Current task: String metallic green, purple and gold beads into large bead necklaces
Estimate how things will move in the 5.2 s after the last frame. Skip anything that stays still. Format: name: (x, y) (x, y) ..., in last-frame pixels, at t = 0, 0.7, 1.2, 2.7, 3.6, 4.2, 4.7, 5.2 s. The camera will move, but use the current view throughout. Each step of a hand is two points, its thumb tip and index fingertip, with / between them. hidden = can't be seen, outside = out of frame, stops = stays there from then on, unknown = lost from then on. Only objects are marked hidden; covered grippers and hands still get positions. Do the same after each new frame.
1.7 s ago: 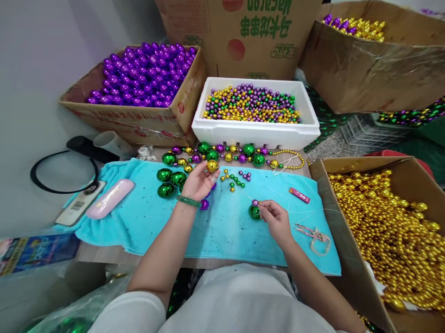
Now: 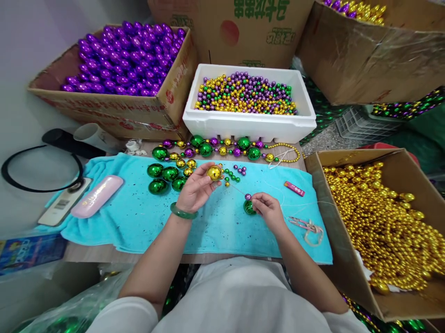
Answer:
long beading needle: (238, 191) (238, 192) (237, 191) (236, 193) (259, 188) (248, 181) (236, 191) (231, 192)
medium gold bead: (214, 173) (215, 176) (211, 177) (218, 184) (256, 182) (251, 184) (239, 195) (238, 195)
small green bead: hidden hidden hidden hidden hidden (224, 171) (211, 172) (208, 174)
left hand: (212, 177)/(213, 164) (212, 180)/(215, 166) (217, 181)/(212, 168) (223, 192)/(222, 174) (238, 183)/(240, 182) (224, 172)/(224, 167) (210, 172)/(209, 171) (210, 177)/(205, 168)
right hand: (252, 200)/(251, 202) (251, 200)/(250, 202) (250, 201)/(250, 203) (248, 203)/(248, 204) (265, 196)/(265, 197) (262, 198)/(262, 199) (253, 206)/(253, 208) (252, 207)/(252, 209)

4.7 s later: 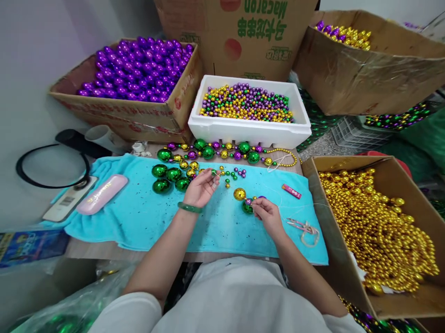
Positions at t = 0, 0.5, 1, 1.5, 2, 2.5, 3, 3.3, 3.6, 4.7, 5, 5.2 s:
partly strung bead strand: (248, 207) (247, 208) (245, 208) (248, 205) (265, 186) (259, 190) stops
long beading needle: (236, 191) (232, 191) (231, 189) (238, 178) (255, 158) (232, 192) (231, 196) (232, 196) (231, 195) (223, 193) (219, 194) (216, 194)
medium gold bead: (239, 194) (238, 195) (235, 192) (241, 180) (258, 160) (238, 195) (236, 198) (237, 198) (237, 197) (241, 198) stops
small green bead: (213, 172) (210, 174) (228, 186) (234, 175) (250, 154) (230, 190) (227, 193) (228, 193) (228, 194) (235, 197) hidden hidden
medium purple bead: (199, 200) (199, 200) (199, 200) (199, 200) (199, 200) (203, 190) (203, 182) (203, 182) (210, 185) (227, 194) (229, 200) (230, 204)
left hand: (212, 172)/(212, 171) (212, 177)/(208, 168) (226, 186)/(223, 183) (209, 179)/(208, 171) (198, 185)/(199, 184) (203, 187)/(202, 184) (198, 178)/(202, 176) (202, 181)/(201, 175) (214, 190)/(205, 174) (212, 185)/(213, 186) (206, 185)/(208, 184) (199, 181)/(200, 182)
right hand: (252, 205)/(252, 208) (251, 206)/(251, 208) (246, 201)/(247, 203) (252, 188)/(253, 190) (268, 173)/(269, 173) (250, 203)/(250, 205) (250, 205)/(250, 207) (251, 205)/(252, 208) (250, 204)/(250, 206) (252, 199)/(248, 199) (227, 199)/(222, 198) (228, 202)/(224, 202)

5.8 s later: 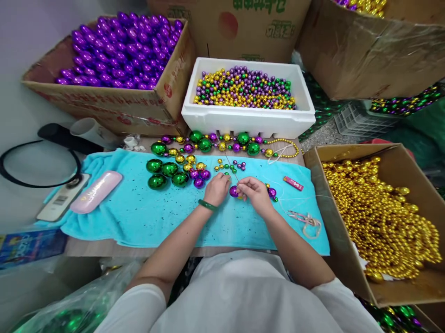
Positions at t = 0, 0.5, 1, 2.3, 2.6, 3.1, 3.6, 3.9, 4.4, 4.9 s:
partly strung bead strand: (262, 188) (257, 187) (257, 187) (257, 188) (257, 187) (252, 188) (245, 195) (247, 192) (260, 185) (257, 186)
long beading needle: (232, 168) (231, 184) (227, 184) (199, 172) (203, 175) (176, 145) (167, 152) (167, 153) (176, 157) (176, 157)
medium gold bead: (242, 194) (242, 197) (240, 197) (235, 196) (235, 191) (234, 184) (225, 192) (227, 191) (241, 187) (237, 187)
small green bead: hidden hidden hidden hidden hidden (226, 182) (218, 190) (219, 190) (233, 186) hidden
medium purple bead: (234, 191) (242, 204) (242, 204) (227, 192) (226, 187) (218, 180) (210, 188) (210, 188) (224, 187) hidden
small gold bead: (216, 171) (205, 164) (196, 165) hidden hidden (213, 179) (203, 187) (203, 186) (217, 186) (217, 186)
left hand: (229, 182)/(231, 179) (203, 163)/(206, 161) (195, 164)/(197, 159) (203, 164)/(202, 166) (220, 177)/(223, 174) (197, 166)/(198, 169) (187, 169)/(188, 172) (183, 170)/(185, 173) (194, 173)/(195, 175) (194, 177)/(195, 178)
right hand: (237, 185)/(238, 186) (244, 193)/(244, 195) (242, 194)/(242, 197) (223, 187)/(224, 185) (221, 180)/(221, 182) (273, 189)/(268, 186) (273, 198)/(275, 197) (282, 192)/(282, 194) (296, 184)/(294, 185) (208, 196)/(208, 189)

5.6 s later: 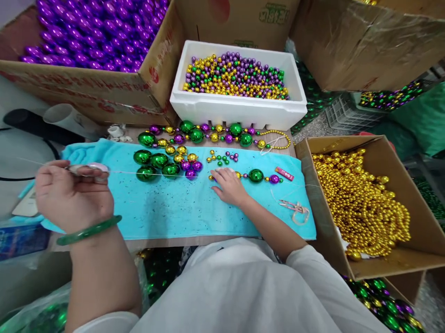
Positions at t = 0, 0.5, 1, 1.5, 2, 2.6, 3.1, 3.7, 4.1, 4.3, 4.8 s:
long beading needle: (38, 164) (209, 185) (213, 181) (217, 179) (213, 185) (204, 188) (205, 188) (218, 187) (220, 188) stops
large green bead: (171, 171) (171, 171) (171, 171) (171, 170) (166, 169) (166, 167) (166, 167) (190, 175) (193, 177) (197, 180) (227, 191)
left hand: (72, 164)/(76, 164) (215, 186)/(221, 188) (183, 171)/(181, 163) (179, 176)/(169, 164) (157, 168)/(167, 163) (161, 168)/(163, 163) (167, 171)/(161, 160) (198, 185)/(184, 166) (195, 185)/(187, 166) (203, 193)/(193, 169) (204, 175)/(204, 167)
right hand: (214, 186)/(213, 173) (224, 194)/(220, 186) (221, 197)/(222, 196) (230, 196)/(229, 195) (228, 198)/(227, 198) (229, 200)/(227, 201) (229, 198)/(227, 200) (229, 195)/(230, 196) (229, 194)/(230, 195) (230, 194)/(231, 196) (236, 196)/(237, 198)

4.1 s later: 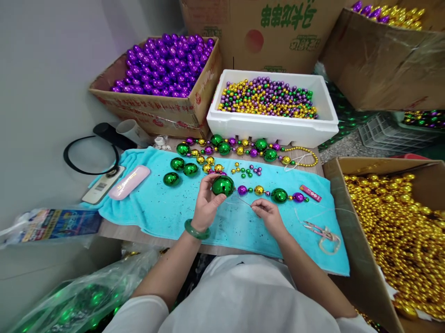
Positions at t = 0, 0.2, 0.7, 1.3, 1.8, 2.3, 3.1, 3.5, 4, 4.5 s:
long beading needle: (243, 200) (243, 201) (246, 200) (241, 205) (247, 195) (239, 189) (239, 189) (242, 184) stops
large green bead: (223, 187) (228, 191) (251, 203) (249, 207) (255, 200) (247, 195) (247, 197) (250, 194) stops
small purple bead: hidden hidden hidden hidden (238, 157) (218, 168) (213, 168) (242, 185) (246, 182) (243, 185)
left hand: (224, 194)/(218, 177) (232, 203)/(224, 180) (230, 186)/(231, 178) (263, 171)/(262, 171) (239, 157)/(242, 154) (216, 167)/(218, 161) (221, 175)/(219, 160) (218, 166)/(221, 162) (226, 169)/(229, 163) (228, 166)/(226, 157)
right hand: (251, 207)/(252, 209) (253, 208)/(253, 209) (259, 211)/(259, 212) (258, 214)/(258, 217) (264, 210)/(264, 212) (258, 206)/(258, 207) (257, 207)/(257, 208) (258, 204)/(258, 206) (261, 203)/(262, 204) (262, 204)/(261, 205)

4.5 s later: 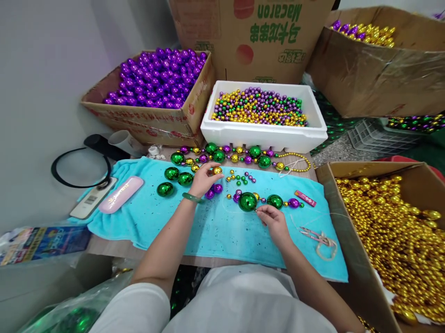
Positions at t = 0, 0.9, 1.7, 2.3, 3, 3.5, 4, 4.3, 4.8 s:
long beading needle: (240, 193) (237, 196) (238, 198) (244, 203) (244, 205) (277, 203) (298, 204) (311, 204) (270, 179)
large green bead: (248, 202) (246, 203) (245, 206) (240, 211) (234, 217) (229, 211) (224, 194) (230, 196) (229, 195)
medium gold bead: (217, 171) (222, 183) (228, 192) (243, 213) (248, 220) (242, 214) (236, 208) (233, 205) (233, 205)
left hand: (223, 175)/(221, 166) (225, 184)/(224, 172) (228, 195)/(228, 181) (237, 196)/(242, 196) (232, 193)/(235, 177) (259, 221)/(260, 221) (239, 217)/(241, 210) (235, 190)/(236, 186) (241, 184)/(240, 184)
right hand: (257, 211)/(257, 212) (256, 212)/(257, 213) (254, 214)/(255, 212) (248, 214)/(245, 209) (248, 215)/(250, 215) (284, 209)/(282, 209) unknown

